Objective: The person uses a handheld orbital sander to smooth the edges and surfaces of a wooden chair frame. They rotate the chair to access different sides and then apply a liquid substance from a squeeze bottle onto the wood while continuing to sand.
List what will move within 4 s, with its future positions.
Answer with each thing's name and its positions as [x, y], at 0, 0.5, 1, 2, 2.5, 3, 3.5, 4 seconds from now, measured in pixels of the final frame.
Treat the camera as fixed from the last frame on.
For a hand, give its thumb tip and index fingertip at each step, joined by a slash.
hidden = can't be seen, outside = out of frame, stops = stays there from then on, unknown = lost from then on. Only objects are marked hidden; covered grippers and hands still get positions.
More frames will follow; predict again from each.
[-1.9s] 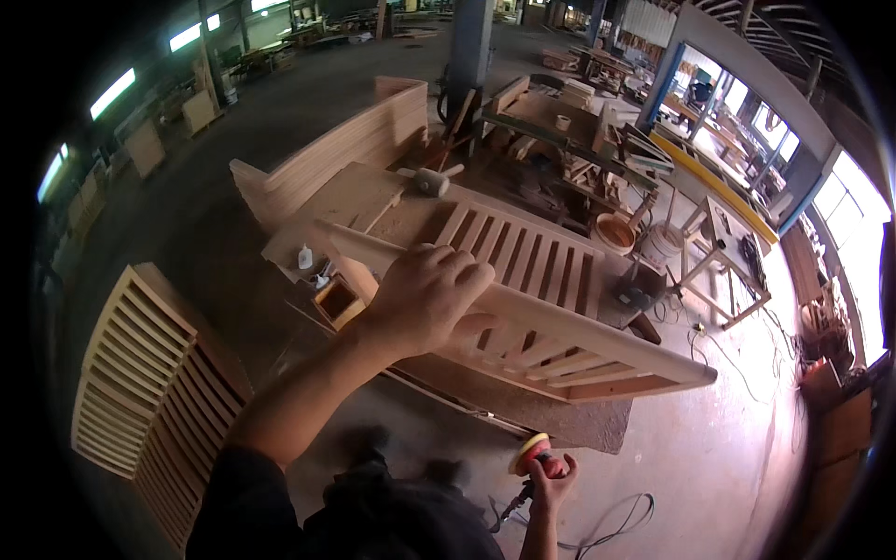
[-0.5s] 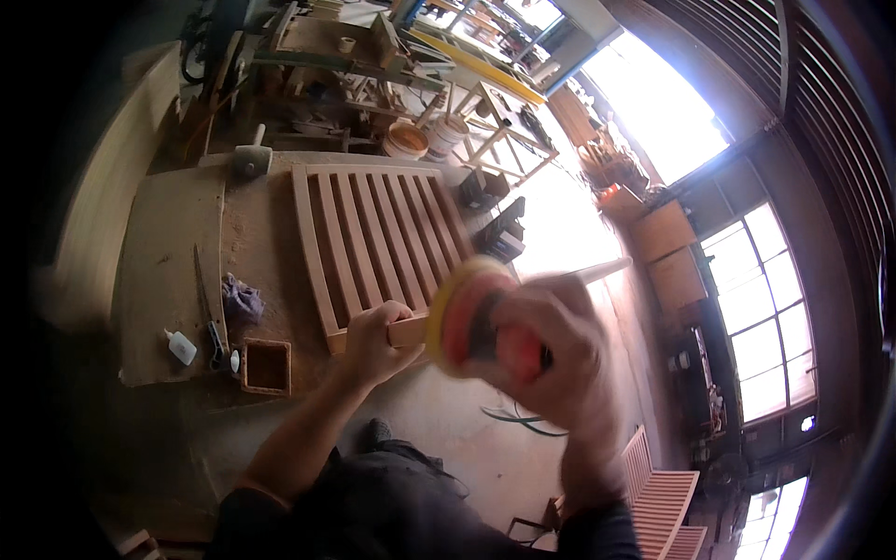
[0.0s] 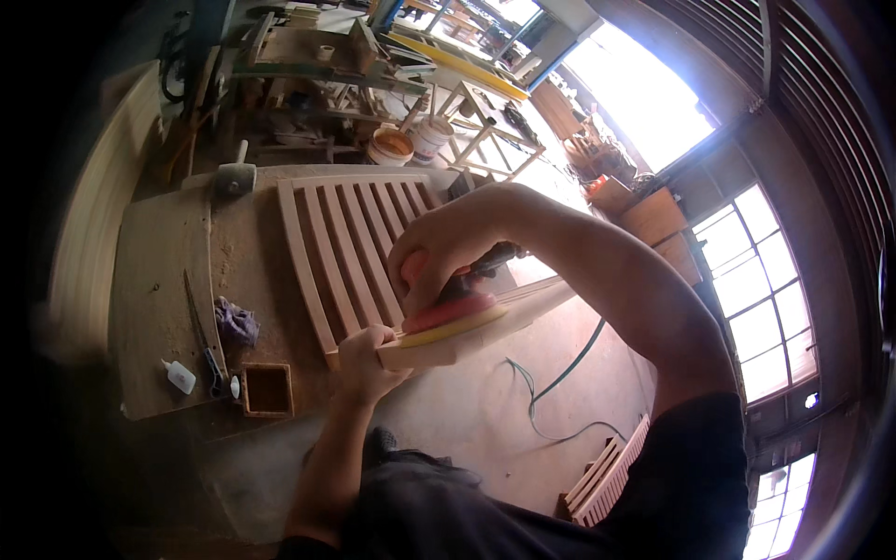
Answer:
red and yellow orbital sander: [448, 308] [469, 313] [459, 368] [439, 288] [465, 317] [437, 360] [457, 304] [432, 302]
slatted wooden chair frame: [392, 280] [390, 274] [419, 293] [440, 306] [389, 233] [437, 280] [360, 248] [332, 231]
left hand: [412, 350]/[393, 339] [402, 345]/[383, 335] [399, 345]/[387, 334] [393, 333]/[380, 326] [398, 343]/[388, 319] [408, 340]/[385, 326] [396, 334]/[379, 330] [382, 332]/[374, 322]
right hand: [415, 320]/[418, 303] [459, 320]/[468, 267] [422, 380]/[460, 395] [399, 305]/[405, 287] [461, 357]/[480, 315] [418, 393]/[432, 386] [433, 309]/[433, 258] [420, 296]/[434, 252]

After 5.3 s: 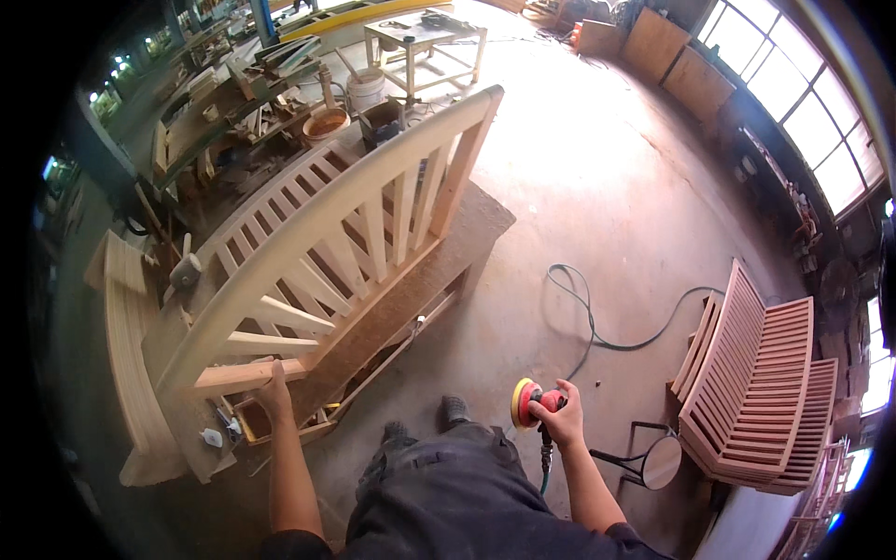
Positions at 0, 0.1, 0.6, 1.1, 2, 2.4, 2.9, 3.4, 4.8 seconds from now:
red and yellow orbital sander: [535, 403] [532, 404] [507, 406] [423, 352] [404, 360] [463, 363] [424, 327] [376, 284] [435, 99]
slatted wooden chair frame: [336, 259] [335, 253] [330, 261] [262, 269] [385, 253] [382, 251] [349, 247] [325, 237] [309, 212]
left hand: [276, 363]/[270, 360] [278, 364]/[271, 360] [299, 362]/[294, 361] [222, 372]/[196, 366] [274, 241]/[258, 188] [338, 202]/[317, 156] [243, 304]/[191, 291] [241, 275]/[192, 280] [226, 224]/[216, 255]
right hand: [530, 407]/[560, 383] [525, 408]/[559, 380] [502, 413]/[536, 376] [419, 356]/[458, 303] [403, 362]/[416, 319] [461, 370]/[478, 340] [429, 325]/[441, 278] [376, 281]/[382, 254] [446, 101]/[409, 86]

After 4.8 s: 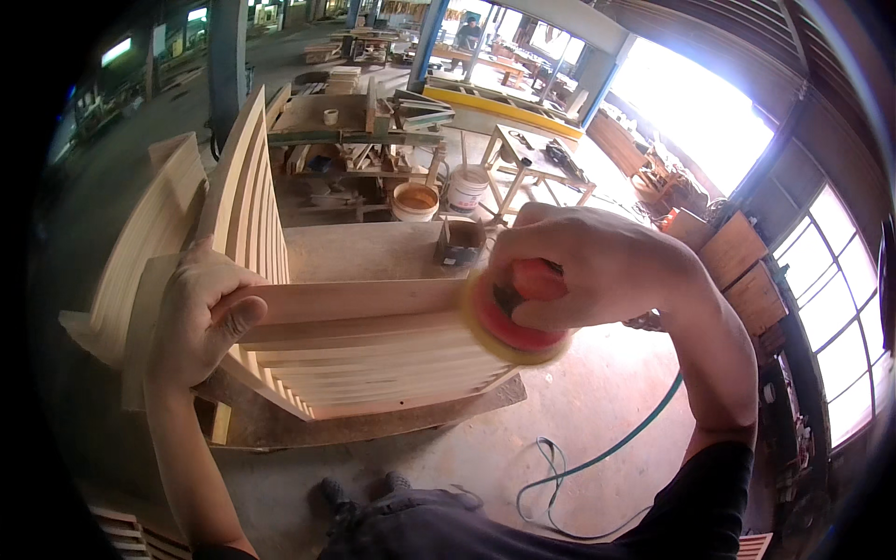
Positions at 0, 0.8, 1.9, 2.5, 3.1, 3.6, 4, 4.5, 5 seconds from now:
red and yellow orbital sander: [519, 305] [527, 274] [241, 306] [271, 281] [266, 290] [264, 296] [251, 302] [249, 315] [255, 292]
slatted wooden chair frame: [350, 336] [310, 351] [251, 292] [264, 303] stops
left hand: [267, 310]/[248, 300] [228, 330]/[211, 251] [276, 334]/[255, 299] [279, 338]/[257, 298] [274, 335]/[252, 300] stops
right hand: [528, 316]/[503, 274] [548, 299]/[529, 222] [256, 346]/[238, 269] [281, 313]/[268, 249] [279, 319]/[268, 258] [267, 331]/[256, 262] [262, 335]/[244, 271] [265, 347]/[237, 279] [267, 324]/[247, 259]

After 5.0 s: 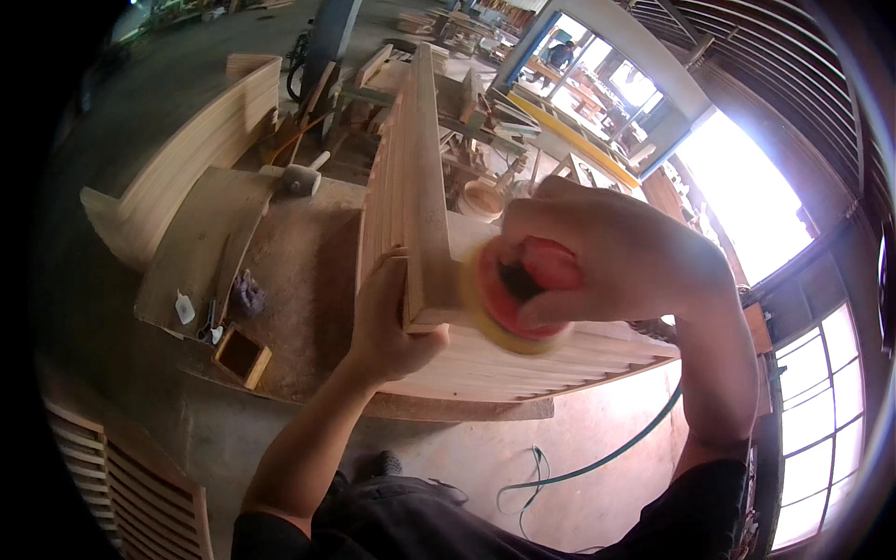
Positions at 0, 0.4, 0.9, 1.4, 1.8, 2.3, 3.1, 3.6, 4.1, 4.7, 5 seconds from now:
red and yellow orbital sander: [522, 287] [506, 277] [529, 286] [503, 295] [496, 305] [458, 281] [497, 299] [517, 308] [562, 314] [587, 316] [525, 299]
slatted wooden chair frame: [434, 280] [428, 283] [432, 282] [423, 276] [419, 281] [464, 358] [411, 285] [428, 286] [434, 284] [439, 250] [437, 250]
left hand: [430, 313]/[433, 276] [430, 315]/[432, 276] [429, 316]/[431, 277] [429, 315]/[431, 278] [430, 314]/[433, 276] [459, 316]/[431, 250] [428, 306]/[431, 271] [434, 310]/[435, 275] [440, 316]/[439, 276] [445, 367]/[467, 294] [437, 366]/[462, 298]
right hand: [531, 320]/[518, 252] [524, 312]/[509, 242] [534, 321]/[525, 251] [518, 334]/[504, 257] [515, 343]/[494, 266] [466, 312]/[459, 240] [513, 337]/[501, 263] [535, 337]/[517, 269] [566, 346]/[566, 279] [577, 322]/[604, 304] [513, 308]/[560, 288]

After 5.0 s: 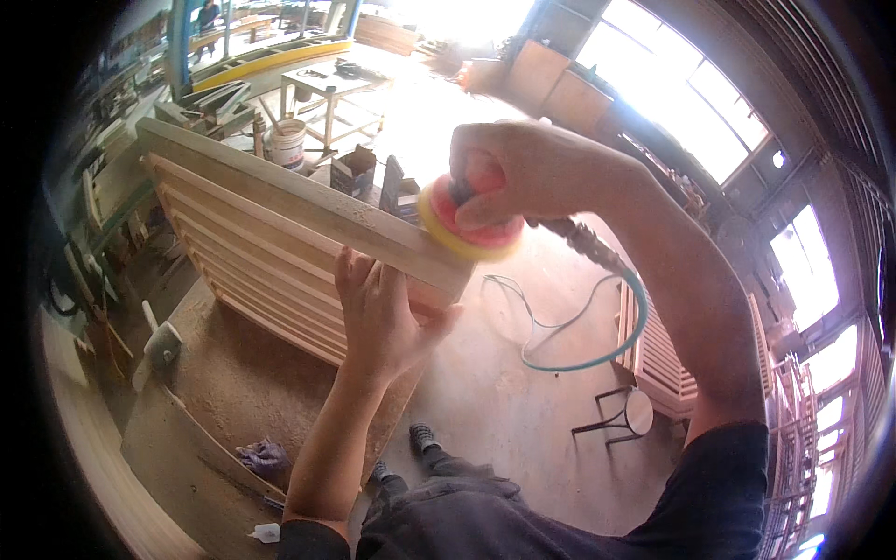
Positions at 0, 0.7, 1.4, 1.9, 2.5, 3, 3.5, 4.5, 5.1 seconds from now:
red and yellow orbital sander: [470, 207] [451, 225] [470, 227] [521, 182] [434, 323] [444, 314] [443, 310] [456, 303] [447, 329]
slatted wooden chair frame: [357, 245] [355, 240] [373, 249] [389, 264] [390, 247] [403, 241] [409, 236] [413, 231] [401, 239]
left hand: [453, 303]/[414, 252] [446, 301]/[411, 253] [433, 311]/[408, 259] [397, 321]/[385, 267] [337, 314]/[336, 287] [360, 327]/[355, 293] [361, 309]/[354, 296] [364, 316]/[354, 281] [355, 313]/[354, 285]
right hand: [474, 220]/[479, 179] [448, 233]/[457, 189] [468, 233]/[473, 194] [514, 200]/[548, 153] [426, 358]/[457, 323] [433, 353]/[468, 317] [439, 355]/[461, 323] [447, 347]/[477, 313] [442, 367]/[467, 332]

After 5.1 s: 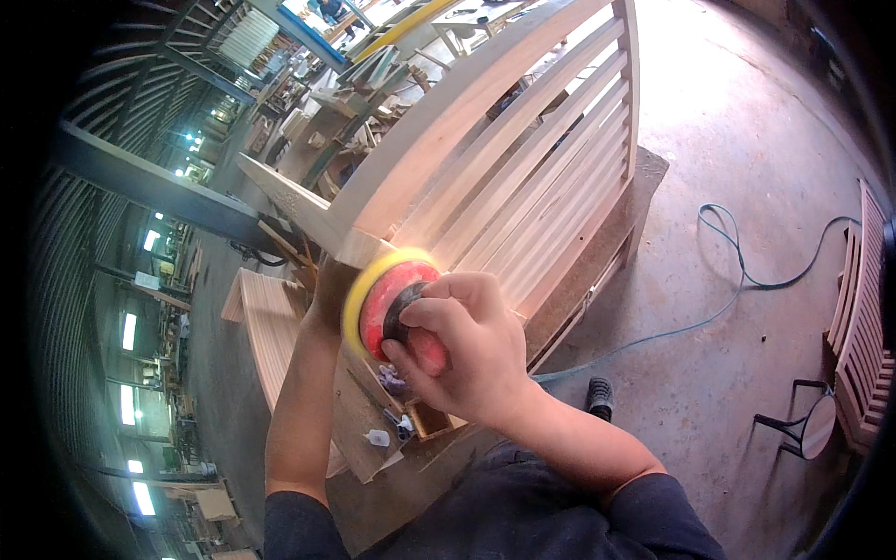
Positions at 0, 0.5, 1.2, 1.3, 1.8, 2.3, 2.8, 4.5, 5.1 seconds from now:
red and yellow orbital sander: [399, 308] [386, 300] [388, 303] [409, 309] [422, 315] [493, 337] [554, 358] [604, 301] [645, 244]
slatted wooden chair frame: [455, 182] [464, 171] [454, 176] [459, 174] [461, 182] [457, 190] [421, 217] [529, 204] [473, 231]
left hand: [397, 270]/[399, 242] [389, 290]/[395, 251] [395, 277]/[396, 234] [404, 266]/[407, 225] [394, 248]/[391, 232] [430, 290]/[400, 223] [390, 237]/[402, 241] [494, 287]/[506, 285] [271, 313]/[283, 289]
right hand: [399, 346]/[410, 316] [379, 346]/[388, 312] [389, 341]/[400, 311] [407, 341]/[419, 315] [417, 345]/[431, 318] [489, 349]/[508, 314] [550, 371]/[569, 335] [591, 300]/[606, 247] [644, 259]/[656, 217]

